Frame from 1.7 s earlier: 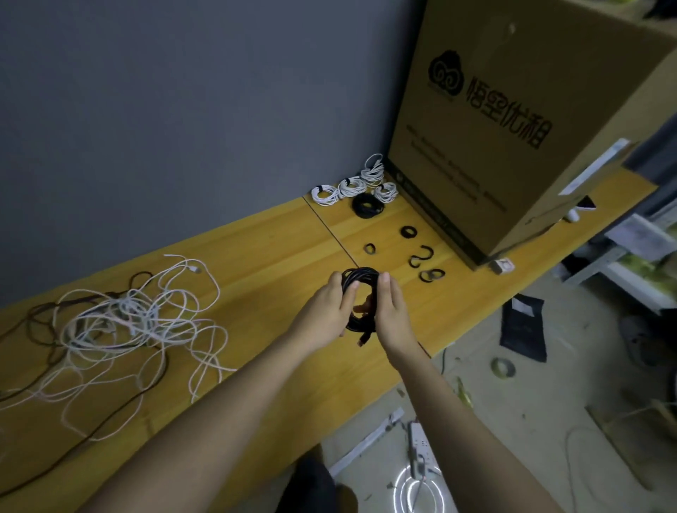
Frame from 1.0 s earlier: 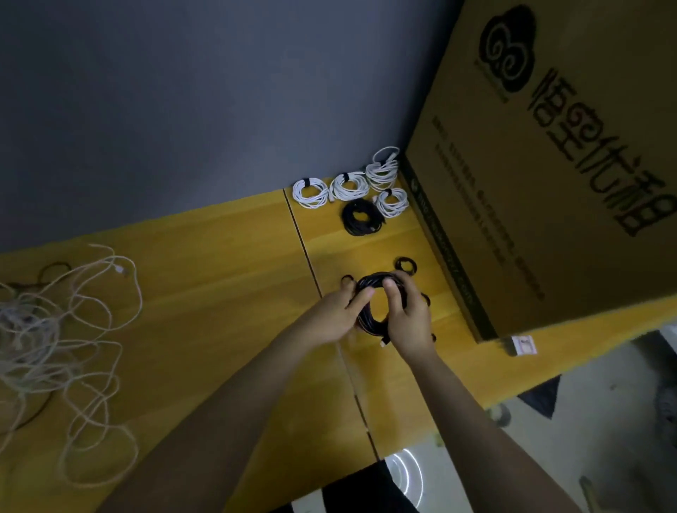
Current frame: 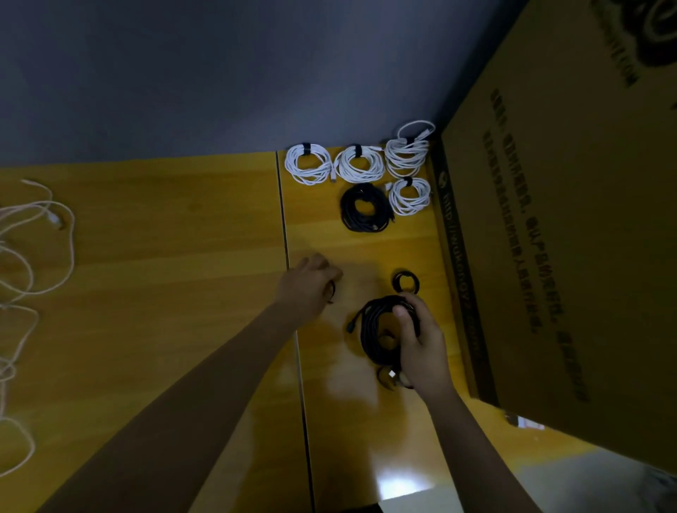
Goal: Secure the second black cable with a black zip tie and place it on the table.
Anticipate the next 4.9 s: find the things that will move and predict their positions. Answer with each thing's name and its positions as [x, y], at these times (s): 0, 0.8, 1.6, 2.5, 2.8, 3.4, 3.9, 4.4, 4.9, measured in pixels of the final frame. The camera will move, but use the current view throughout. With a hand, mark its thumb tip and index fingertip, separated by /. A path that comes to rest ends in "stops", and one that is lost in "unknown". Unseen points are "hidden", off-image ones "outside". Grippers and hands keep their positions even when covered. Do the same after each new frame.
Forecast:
coiled black cable: [385, 329] [442, 359] [438, 350] [370, 345] [356, 350] [334, 346] [331, 349] [313, 346] [326, 340]
black cable tie: [401, 344] [401, 344] [393, 334] [346, 308] [337, 305] [342, 310] [340, 315] [321, 313] [334, 300]
left hand: [329, 280]/[339, 275] [390, 324]/[383, 322] [388, 325]/[387, 317] [350, 305]/[358, 291] [344, 301]/[354, 292] [335, 323]/[343, 300] [332, 318]/[340, 298] [316, 308]/[327, 297] [326, 304]/[333, 294]
right hand: [398, 309]/[394, 293] [465, 347]/[462, 326] [462, 337]/[466, 317] [386, 314]/[376, 300] [362, 319]/[349, 312] [360, 318]/[351, 295] [345, 326]/[341, 327] [329, 317]/[323, 313] [333, 298]/[331, 296]

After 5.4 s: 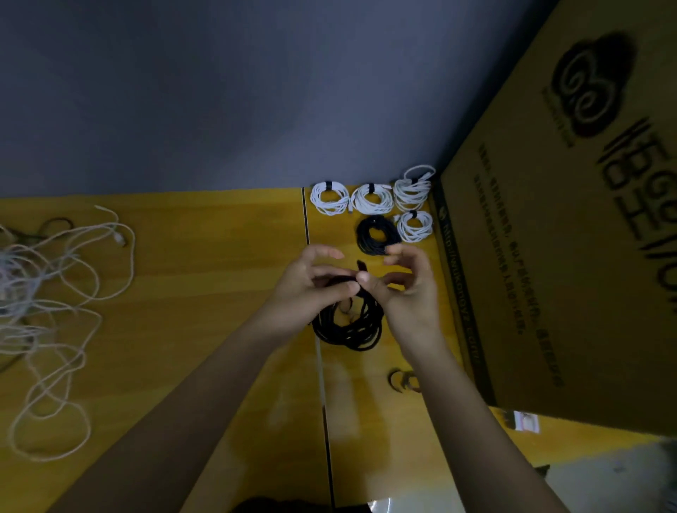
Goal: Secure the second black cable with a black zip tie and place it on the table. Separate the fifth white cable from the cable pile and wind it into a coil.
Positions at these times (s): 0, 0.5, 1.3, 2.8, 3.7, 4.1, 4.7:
coiled black cable: [348, 314] [340, 268] [349, 204] [330, 240] stops
black cable tie: [362, 275] [377, 241] [390, 183] hidden hidden hidden hidden
left hand: [357, 284]/[349, 258] [367, 237]/[357, 163] [381, 185]/[381, 165] [318, 233]/[318, 228] [293, 245]/[286, 242] [181, 252]/[166, 238] outside
right hand: [362, 273]/[380, 254] [360, 249]/[352, 207] [355, 193]/[383, 186] [342, 235]/[352, 223] [348, 241]/[352, 231] [271, 241]/[273, 223] outside

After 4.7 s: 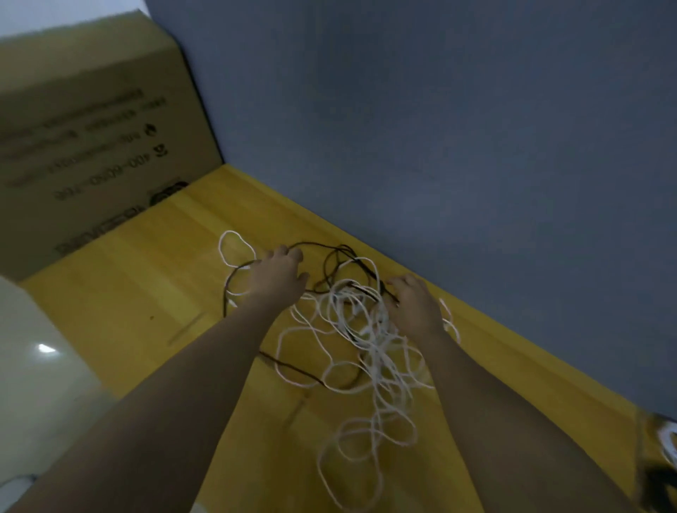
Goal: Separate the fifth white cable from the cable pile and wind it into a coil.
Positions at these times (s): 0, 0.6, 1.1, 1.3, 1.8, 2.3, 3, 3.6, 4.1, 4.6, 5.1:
white USB cable: [236, 254] [236, 254] [226, 263] [217, 252] [230, 261] [243, 281] [160, 291] [66, 360] [146, 343] [158, 337] [164, 327]
left hand: [308, 271]/[298, 256] [206, 256]/[203, 247] [214, 253]/[220, 247] [224, 260]/[232, 257] [226, 269]/[237, 258] [253, 271]/[258, 266] [157, 289]/[162, 289] [20, 337]/[26, 344] [144, 305]/[139, 323] [177, 302]/[192, 294] [175, 313]/[198, 308]
right hand: [386, 291]/[389, 279] [251, 262]/[255, 259] [244, 275]/[249, 269] [235, 261]/[233, 257] [259, 265]/[261, 266] [255, 290]/[261, 275] [186, 294]/[192, 285] [124, 345]/[136, 346] [162, 351]/[173, 339] [162, 363]/[162, 361] [165, 333]/[175, 324]

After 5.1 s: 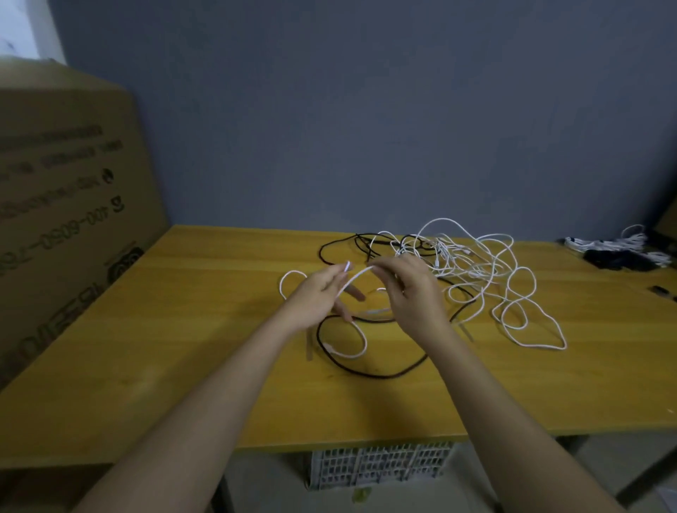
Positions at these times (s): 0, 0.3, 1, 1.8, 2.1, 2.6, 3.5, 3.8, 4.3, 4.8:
white USB cable: [358, 277] [352, 252] [345, 201] [297, 240] [307, 232] [315, 233] [339, 217] [326, 218] [288, 207] [310, 201]
left hand: [345, 272]/[355, 264] [339, 252]/[360, 269] [331, 194]/[342, 210] [287, 204]/[295, 200] [312, 220]/[313, 221] [322, 229]/[315, 239] [338, 214]/[329, 236] [323, 203]/[309, 223] [270, 193]/[280, 197] [299, 193]/[309, 203]
right hand: [375, 268]/[370, 265] [367, 240]/[376, 260] [361, 200]/[361, 207] [304, 265]/[296, 260] [318, 240]/[320, 239] [329, 233]/[331, 243] [358, 201]/[354, 218] [347, 208]/[351, 228] [330, 236]/[328, 239] [339, 228]/[334, 225]

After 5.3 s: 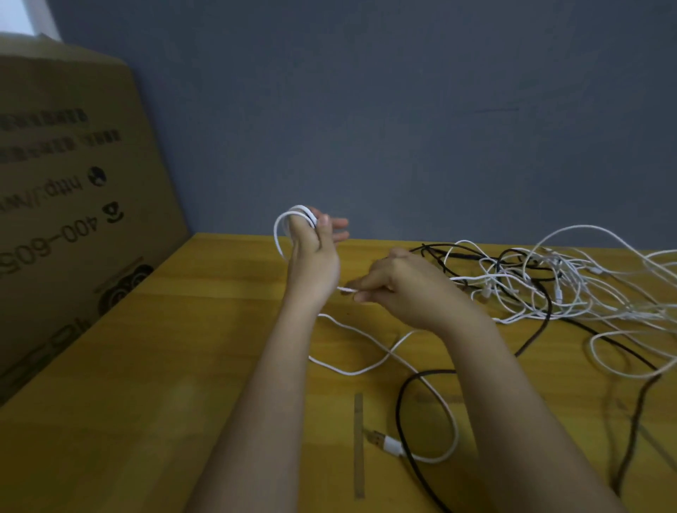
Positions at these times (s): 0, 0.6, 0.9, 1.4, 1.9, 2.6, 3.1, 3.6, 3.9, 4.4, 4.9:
white USB cable: [303, 233] [373, 233] [361, 211] [413, 232] [446, 185] [574, 262] [547, 258] [515, 298] [499, 296] [440, 263] [488, 319]
left hand: [319, 213]/[326, 221] [385, 225]/[392, 255] [351, 204]/[366, 232] [399, 199]/[385, 238] [446, 115]/[444, 157] [602, 195]/[557, 305] [539, 156]/[526, 242] [531, 213]/[536, 283] [463, 218]/[495, 272] [420, 195]/[434, 234] [507, 307]/[485, 332]
right hand: [345, 291]/[334, 282] [423, 238]/[418, 226] [437, 224]/[429, 218] [452, 226]/[448, 243] [443, 256]/[419, 258] [657, 213]/outside [599, 221]/[558, 278] [561, 246]/[516, 282] [534, 309]/[496, 324] [468, 401]/[456, 387] [530, 330]/[563, 322]

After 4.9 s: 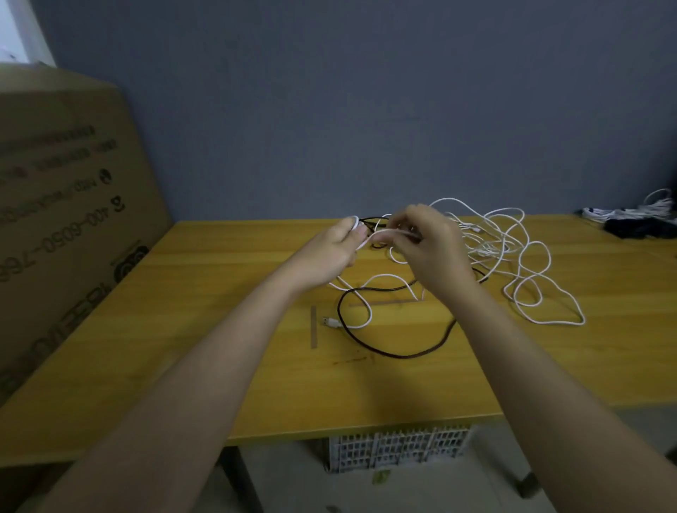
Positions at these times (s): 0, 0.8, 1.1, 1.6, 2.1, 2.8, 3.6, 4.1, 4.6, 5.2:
white USB cable: [360, 233] [318, 202] [337, 228] [350, 218] [340, 176] [295, 181] [343, 213] [305, 204] [329, 259] [373, 402]
left hand: [367, 226]/[361, 240] [338, 191]/[329, 201] [369, 232]/[354, 237] [366, 202]/[354, 226] [333, 144]/[325, 167] [322, 169]/[318, 181] [341, 174]/[329, 204] [331, 190]/[322, 206] [360, 268]/[343, 272] [375, 352]/[369, 398]
right hand: [374, 233]/[390, 230] [355, 282]/[351, 284] [366, 252]/[365, 252] [395, 240]/[405, 257] [387, 151]/[387, 168] [320, 255]/[322, 244] [356, 184]/[343, 184] [332, 269]/[321, 273] [360, 312]/[353, 323] [402, 350]/[389, 341]

